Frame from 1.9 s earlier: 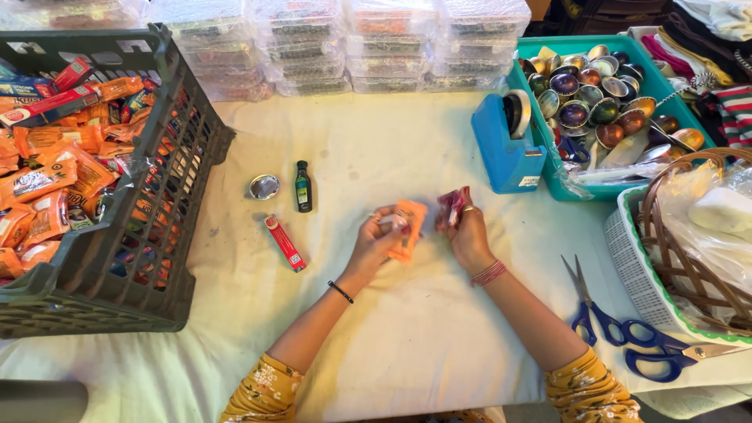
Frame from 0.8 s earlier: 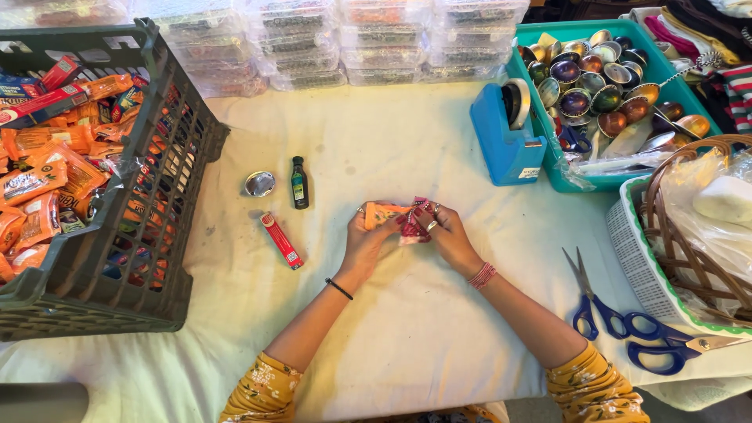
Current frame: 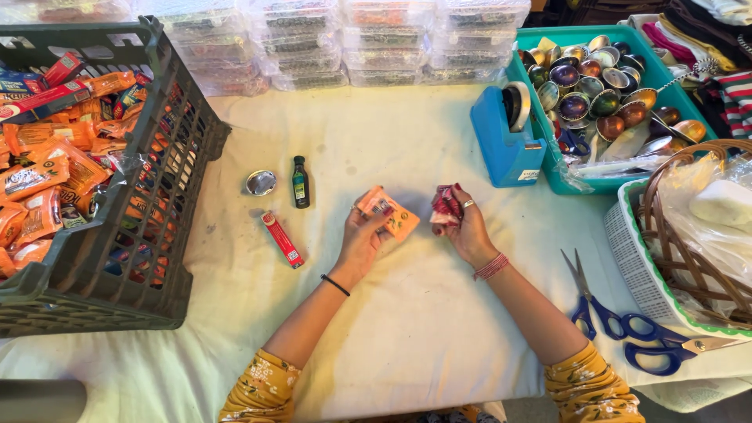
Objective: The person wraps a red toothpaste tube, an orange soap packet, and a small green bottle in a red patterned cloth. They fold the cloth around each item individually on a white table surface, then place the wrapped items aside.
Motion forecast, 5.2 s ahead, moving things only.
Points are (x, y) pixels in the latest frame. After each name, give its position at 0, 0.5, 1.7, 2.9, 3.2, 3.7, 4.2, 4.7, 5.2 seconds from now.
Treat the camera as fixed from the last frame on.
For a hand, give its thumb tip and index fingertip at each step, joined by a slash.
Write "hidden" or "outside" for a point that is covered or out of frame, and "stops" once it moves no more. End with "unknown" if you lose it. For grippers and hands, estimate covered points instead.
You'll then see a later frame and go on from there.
orange soap packet: (388, 214) (395, 220) (405, 206) (394, 219) (401, 220) (401, 215) (400, 219) (398, 221) (391, 220)
red patterned cloth: (445, 208) (422, 222) (386, 213) (410, 217) (433, 215) (451, 194) (421, 204) (418, 197) (406, 203)
left hand: (385, 212)/(378, 191) (400, 227)/(389, 214) (359, 197)/(395, 195) (371, 199)/(396, 208) (380, 205)/(403, 202) (392, 212)/(404, 210) (375, 203)/(407, 205) stops
right hand: (460, 187)/(443, 197) (422, 209)/(415, 216) (392, 248)/(383, 226) (418, 236)/(403, 210) (424, 215)/(419, 209) (462, 192)/(456, 190) (416, 228)/(413, 211) (419, 231)/(410, 216) (416, 238)/(400, 215)

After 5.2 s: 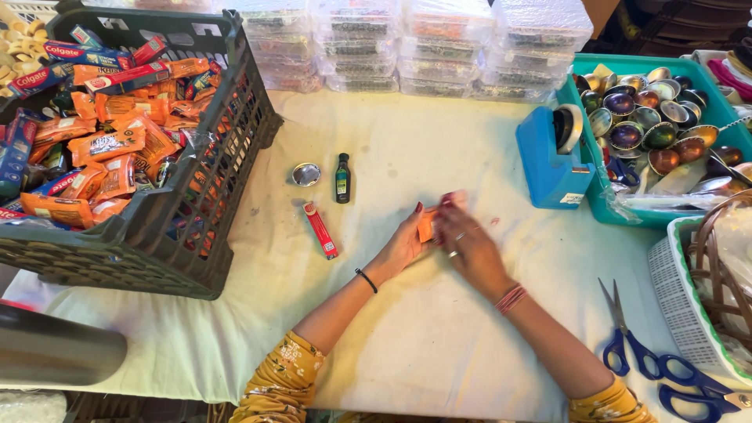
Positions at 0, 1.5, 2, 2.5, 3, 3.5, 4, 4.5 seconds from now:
orange soap packet: (430, 222) (440, 222) (433, 216) (431, 209) (451, 224) (431, 224) (441, 226) (405, 223)
red patterned cloth: (448, 207) (469, 217) (475, 206) (454, 226) (486, 204) (447, 219) (459, 205) (457, 212)
left hand: (416, 205)/(445, 208) (440, 225)/(446, 218) (431, 218)/(423, 196) (433, 219)/(430, 207) (445, 234)/(448, 217) (434, 228)/(435, 205) (435, 228)/(437, 201) (398, 209)/(402, 201)
right hand: (453, 243)/(441, 218) (474, 222)/(468, 209) (491, 207)/(484, 203) (449, 233)/(449, 215) (492, 209)/(490, 200) (453, 237)/(446, 212) (464, 234)/(455, 214) (472, 232)/(457, 215)

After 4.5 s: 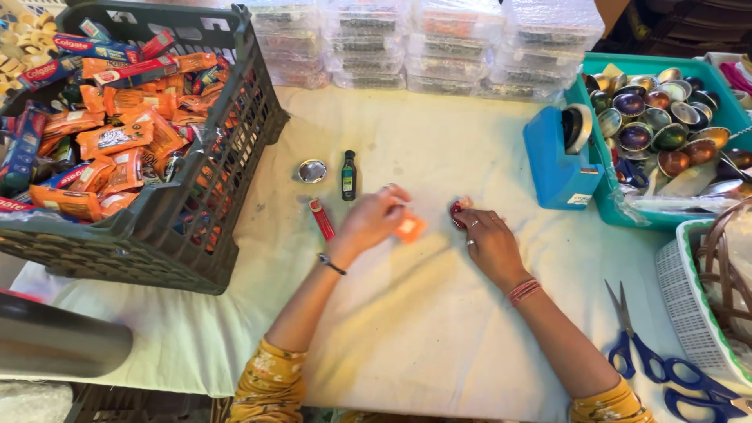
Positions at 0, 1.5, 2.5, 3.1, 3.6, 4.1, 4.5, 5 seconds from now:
orange soap packet: (407, 223) (344, 229) stops
red patterned cloth: (459, 213) (447, 217) (469, 198) (452, 216) (450, 218) (449, 216) (446, 217) (449, 205)
small green bottle: (349, 176) (456, 212) (452, 219) (464, 211) stops
left hand: (400, 209)/(404, 201) (438, 240)/(441, 204) (441, 238)/(445, 207) (440, 240)/(446, 206) (439, 239)/(445, 207) (437, 239)/(443, 209) (435, 240)/(442, 205) (441, 237)/(439, 212)
right hand: (474, 233)/(460, 215) (453, 237)/(449, 221) (471, 225)/(464, 212) (457, 243)/(448, 227) (453, 241)/(446, 225) (453, 241)/(445, 229) (454, 242)/(440, 228) (461, 232)/(451, 221)

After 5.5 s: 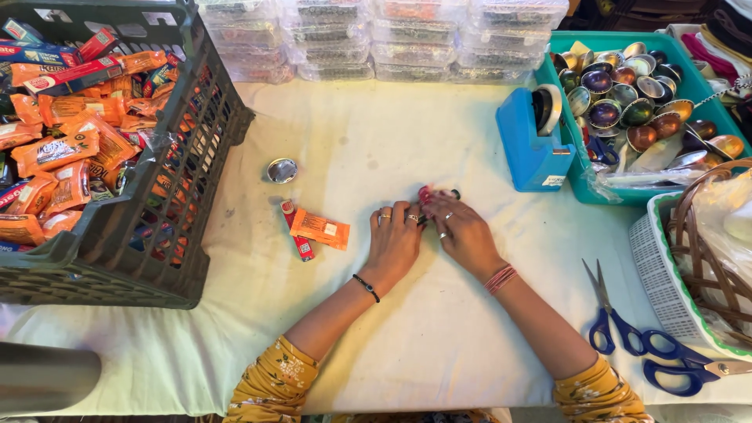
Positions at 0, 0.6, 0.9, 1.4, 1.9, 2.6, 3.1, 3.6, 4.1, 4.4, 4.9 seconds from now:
red patterned cloth: (427, 196) (460, 201) (458, 196) (451, 195) (454, 200) (461, 198) (437, 221) (436, 223) (445, 216) (439, 222) (436, 216)
small green bottle: (436, 207) (440, 216) (446, 226) (433, 217) (435, 226) (445, 231) (429, 204) (419, 216) (435, 238) (425, 226) (389, 205)
left hand: (421, 229)/(416, 208) (417, 221)/(417, 220) (433, 240)/(433, 225) (427, 231)/(423, 213) (436, 242)/(430, 221) (448, 260)/(445, 221) (425, 234)/(420, 191) (422, 220)/(410, 209) (450, 256)/(429, 225) (443, 244)/(426, 227) (417, 221)/(405, 218)
right hand: (439, 221)/(428, 207) (461, 200)/(455, 189) (470, 194)/(463, 188) (465, 198)/(459, 182) (461, 206)/(453, 192) (471, 196)/(463, 191) (451, 218)/(440, 207) (441, 218)/(442, 206) (445, 219)/(446, 226) (444, 221)/(430, 220) (440, 218)/(441, 210)

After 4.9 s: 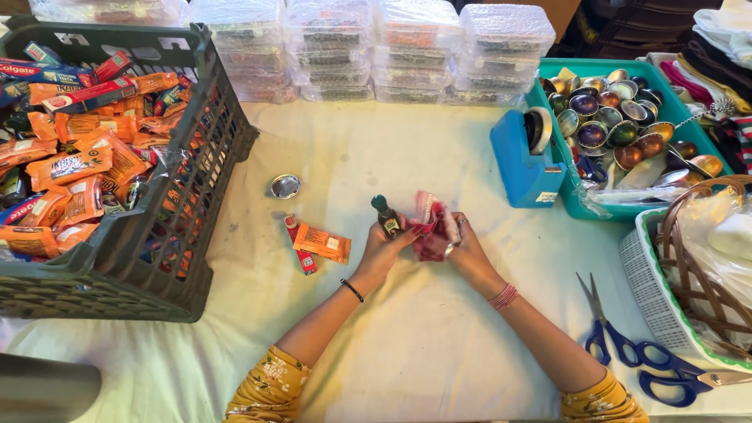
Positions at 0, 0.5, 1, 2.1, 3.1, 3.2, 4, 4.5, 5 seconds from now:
red patterned cloth: (432, 228) (449, 222) (435, 227) (427, 242) (462, 221) (451, 219) (416, 241) (421, 243) (432, 268)
small green bottle: (388, 217) (375, 203) (418, 213) (416, 231) (448, 240) (436, 237) (402, 230) (401, 227) (437, 273)
left hand: (415, 233)/(403, 230) (396, 217)/(392, 215) (423, 238)/(413, 207) (442, 269)/(403, 199) (435, 251)/(435, 234) (430, 243)/(428, 232) (406, 224)/(404, 227) (378, 211)/(384, 209) (418, 236)/(415, 240)
right hand: (437, 230)/(437, 222) (467, 228)/(449, 208) (451, 230)/(433, 223) (427, 241)/(418, 238) (481, 206)/(468, 223) (464, 216)/(459, 225) (426, 257)/(420, 226) (427, 250)/(424, 231) (432, 245)/(424, 268)

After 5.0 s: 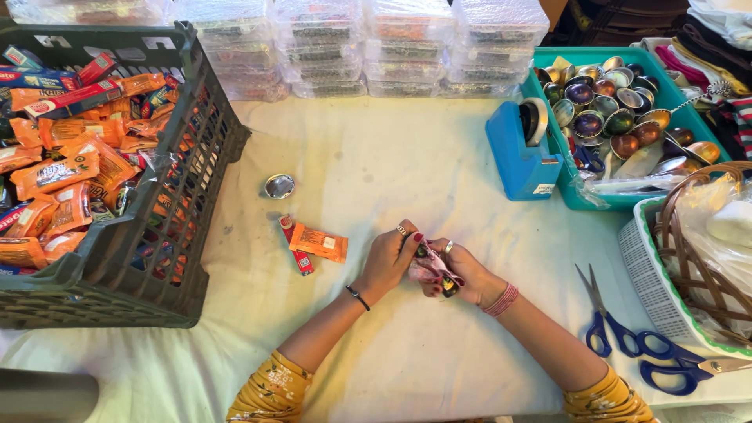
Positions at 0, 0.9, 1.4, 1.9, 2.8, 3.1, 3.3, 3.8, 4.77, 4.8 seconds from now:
red patterned cloth: (430, 264) (422, 253) (431, 259) (455, 219) (416, 252) (416, 240) (426, 240) (425, 241) (435, 240) (435, 241)
small green bottle: (436, 269) (401, 237) (440, 274) (434, 231) (399, 239) (394, 214) (406, 217) (409, 223) hidden hidden
left hand: (415, 233)/(413, 237) (395, 217)/(390, 221) (417, 242)/(407, 244) (420, 240)/(408, 250) (392, 219)/(390, 242) (396, 217)/(391, 224) (411, 230)/(411, 228) (403, 221)/(416, 215) (430, 256)/(419, 234) (430, 258)/(419, 235)
right hand: (430, 242)/(422, 265) (420, 256)/(419, 256) (429, 240)/(430, 264) (457, 221)/(446, 218) (412, 258)/(412, 249) (418, 237)/(418, 255) (428, 231)/(425, 249) (437, 221)/(422, 235) (456, 218)/(438, 208) (445, 222)/(433, 211)

